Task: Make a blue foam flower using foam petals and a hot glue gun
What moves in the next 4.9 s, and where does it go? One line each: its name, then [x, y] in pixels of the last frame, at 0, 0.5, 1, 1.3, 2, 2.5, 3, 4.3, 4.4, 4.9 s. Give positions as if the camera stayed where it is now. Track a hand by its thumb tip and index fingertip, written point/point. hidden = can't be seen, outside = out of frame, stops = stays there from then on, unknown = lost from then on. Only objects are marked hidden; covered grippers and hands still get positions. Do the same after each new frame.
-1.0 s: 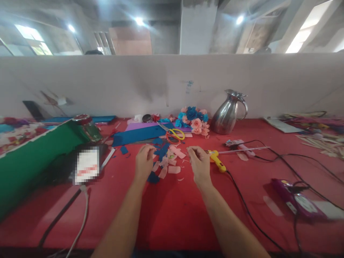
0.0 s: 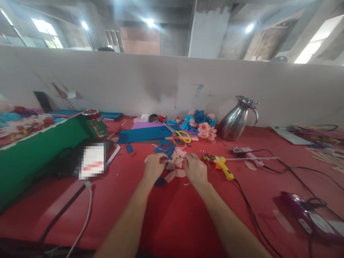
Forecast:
yellow hot glue gun: [221, 163] [221, 163] [221, 163] [221, 163] [221, 163] [221, 163] [221, 163] [224, 164] [225, 169] [215, 179]
pink foam petal: hidden [171, 166] [175, 160] [179, 160] [179, 161] [178, 162] [186, 166] [193, 182] stops
left hand: [166, 161]/[168, 159] [172, 168]/[175, 168] [178, 159]/[176, 161] [180, 161]/[179, 163] [180, 160]/[178, 163] [179, 160]/[177, 161] [187, 166]/[183, 168] [188, 181]/[185, 184] [187, 181]/[186, 185] unknown
right hand: [187, 160]/[184, 160] [187, 159]/[183, 158] [186, 158]/[181, 152] [181, 158]/[180, 159] [183, 157]/[183, 160] [177, 165]/[175, 167] [189, 166]/[188, 168] [217, 173]/[217, 170] [219, 181]/[220, 178] [213, 187]/[215, 190]

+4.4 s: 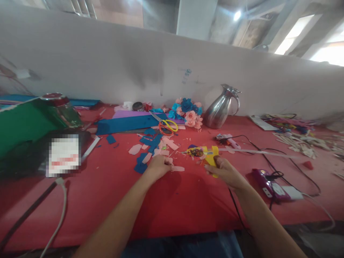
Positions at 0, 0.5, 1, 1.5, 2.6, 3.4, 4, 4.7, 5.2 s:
yellow hot glue gun: [209, 154] [199, 164] [199, 163] [198, 162] [204, 157] [205, 165] [204, 165] [208, 159] [203, 141]
pink foam petal: [179, 169] [178, 168] [177, 167] [177, 167] [178, 164] [182, 170] [183, 170] [182, 169] [174, 146]
right hand: [203, 166]/[204, 163] [197, 171]/[199, 174] [196, 169]/[197, 169] [196, 169]/[197, 169] [199, 163]/[203, 168] [201, 171]/[203, 177] [201, 171]/[199, 170] [203, 163]/[209, 172] [185, 143]/[184, 143]

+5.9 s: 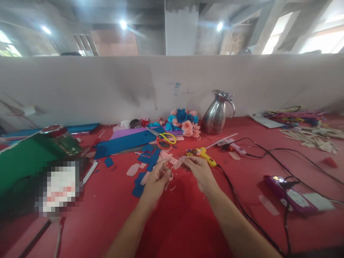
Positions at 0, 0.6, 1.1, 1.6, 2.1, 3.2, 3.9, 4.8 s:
pink foam petal: [179, 163] [177, 165] [176, 166] [176, 167] [176, 169] [176, 170] [176, 170] [175, 174]
thin wooden stick: [168, 176] [171, 181] [170, 182] [171, 182] [167, 186] [168, 186] [169, 182] [170, 194]
left hand: [172, 168]/[172, 160] [173, 170]/[174, 167] [174, 169]/[174, 173] [174, 170]/[173, 175] [175, 170]/[174, 175] [176, 174]/[176, 177] [176, 176]/[175, 178] [175, 177]/[175, 181]
right hand: [183, 158]/[179, 161] [181, 160]/[177, 162] [180, 162]/[176, 164] [178, 163]/[176, 166] [177, 165]/[176, 168] [177, 170]/[176, 173] [175, 173]/[175, 174] [175, 174]/[175, 176]

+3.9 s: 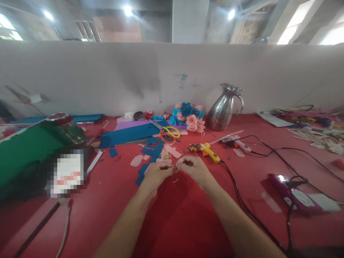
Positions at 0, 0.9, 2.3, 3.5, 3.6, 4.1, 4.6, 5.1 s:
yellow hot glue gun: [206, 149] [206, 149] [206, 149] [198, 148] [198, 145] [210, 168] [207, 176] [204, 176]
pink foam petal: [179, 163] [179, 166] [179, 166] [186, 173] stops
thin wooden stick: [172, 174] [172, 185] [172, 181] [177, 175] stops
left hand: [179, 168]/[177, 170] [178, 170]/[178, 174] [178, 173]/[178, 171] [176, 176]/[182, 177] stops
right hand: [178, 165]/[178, 167] [179, 167]/[179, 169] [180, 164]/[179, 167] [199, 152]/[201, 153] [198, 150]/[200, 151] [208, 181]/[209, 180] [205, 185]/[205, 185] [204, 185]/[203, 182]

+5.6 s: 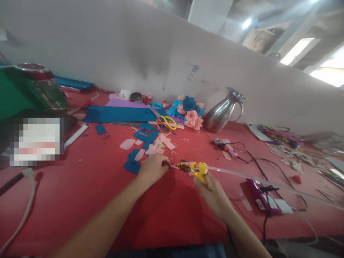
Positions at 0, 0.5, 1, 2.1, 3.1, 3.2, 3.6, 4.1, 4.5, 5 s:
yellow hot glue gun: [198, 169] [195, 169] [198, 167] [206, 159] [198, 144] stops
pink foam petal: [175, 167] [174, 166] [175, 166] [176, 164] [170, 149] [172, 148] [177, 141] [171, 147] [170, 150] [171, 152]
thin wooden stick: [170, 166] [169, 165] [169, 165] [167, 165] [165, 153] [167, 155] [170, 159] [172, 162] stops
left hand: [165, 167]/[169, 168] [165, 167]/[169, 169] [165, 167]/[169, 168] [163, 165]/[167, 167] [168, 150]/[166, 152] [169, 151]/[167, 153] [169, 149]/[168, 148] [172, 151]/[171, 152] [171, 153]/[169, 156] [171, 152]/[170, 152]
right hand: [194, 177]/[192, 174] [193, 177]/[190, 174] [195, 175]/[193, 172] [202, 163]/[202, 170] [169, 150]/[167, 151] [170, 151]/[169, 151] [174, 150]/[173, 153] [172, 155]/[170, 157] stops

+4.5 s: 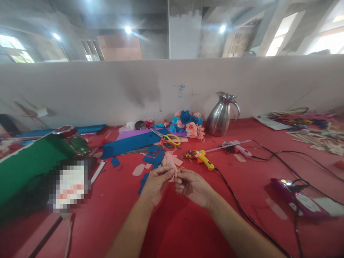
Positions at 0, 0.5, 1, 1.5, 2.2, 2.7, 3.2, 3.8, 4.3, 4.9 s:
thin wooden stick: [178, 178] [180, 180] [179, 179] [180, 180] [180, 180] [179, 180] [177, 183] stops
right hand: [177, 174]/[178, 176] [177, 172]/[177, 175] [178, 173]/[180, 177] [179, 172]/[181, 176] [180, 174]/[182, 176] [178, 173]/[180, 176] [176, 174]/[175, 178] [174, 176]/[173, 182] [175, 175]/[174, 184] [174, 173]/[174, 181]

